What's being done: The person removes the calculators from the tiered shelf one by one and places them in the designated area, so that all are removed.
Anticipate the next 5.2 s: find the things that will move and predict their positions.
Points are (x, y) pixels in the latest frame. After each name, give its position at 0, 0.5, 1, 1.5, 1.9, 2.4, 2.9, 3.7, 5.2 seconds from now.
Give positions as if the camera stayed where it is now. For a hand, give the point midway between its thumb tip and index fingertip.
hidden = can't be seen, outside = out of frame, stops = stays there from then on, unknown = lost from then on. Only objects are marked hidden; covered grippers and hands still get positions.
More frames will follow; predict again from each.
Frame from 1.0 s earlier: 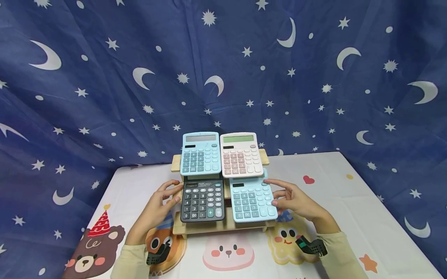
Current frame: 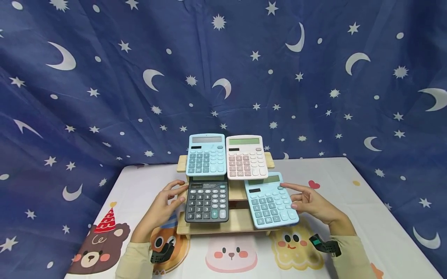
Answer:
light blue calculator: (270, 200) (281, 198) (299, 194) (305, 187) (302, 183) (297, 186) (296, 187) stops
right hand: (284, 196) (296, 192) (313, 187) (318, 182) (317, 180) (313, 185) (311, 185) (315, 184) (256, 190)

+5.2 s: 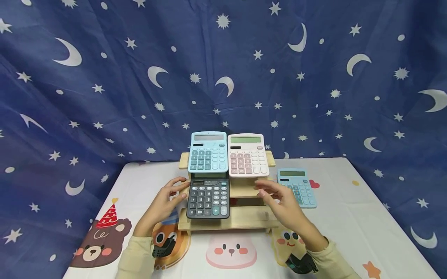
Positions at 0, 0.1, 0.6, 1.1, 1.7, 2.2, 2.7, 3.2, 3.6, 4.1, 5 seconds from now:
black calculator: (208, 196) (208, 196) (208, 196) (208, 196) (208, 196) (208, 195) (209, 197) (211, 199) (213, 203) (219, 212) (240, 219)
right hand: (257, 187) (249, 192) (232, 194) (229, 191) (226, 191) (226, 192) (227, 193) (229, 195) (232, 199) (238, 206) (259, 213)

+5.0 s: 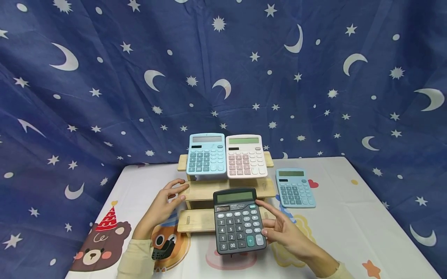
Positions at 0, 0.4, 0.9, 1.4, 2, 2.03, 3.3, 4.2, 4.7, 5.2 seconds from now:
black calculator: (239, 220) (249, 220) (260, 217) (273, 212) (285, 203) (286, 203) (314, 182) (320, 175) (327, 177) (334, 181)
right hand: (258, 214) (267, 215) (279, 213) (292, 209) (305, 205) (306, 204) (333, 183) (340, 174) (346, 177) (352, 182)

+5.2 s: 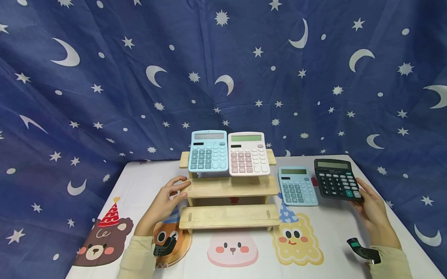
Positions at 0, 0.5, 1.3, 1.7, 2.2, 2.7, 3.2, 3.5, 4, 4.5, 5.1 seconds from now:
right hand: (356, 181) (355, 185) (351, 186) (353, 189) (354, 189) (355, 189) (354, 188) (353, 186) (354, 185) (356, 183) (348, 177)

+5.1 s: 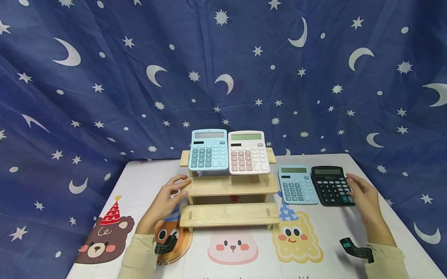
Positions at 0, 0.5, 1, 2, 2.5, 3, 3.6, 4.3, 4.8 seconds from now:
right hand: (347, 176) (336, 174) (322, 176) (295, 171) (277, 164) (267, 158) (265, 157) (265, 160) (269, 163)

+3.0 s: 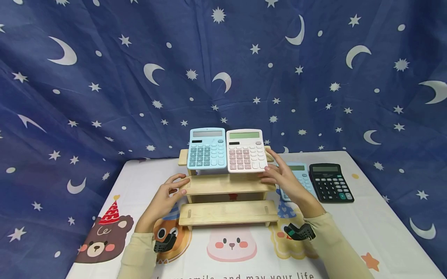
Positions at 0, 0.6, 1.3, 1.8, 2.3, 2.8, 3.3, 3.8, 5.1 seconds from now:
white and pink calculator: (247, 150) (247, 151) (248, 151) (250, 153) (255, 157) (261, 164) (269, 168) (276, 168) (297, 179)
right hand: (266, 156) (263, 156) (264, 158) (267, 161) (274, 166) (282, 173) (290, 178) (297, 178) (318, 190)

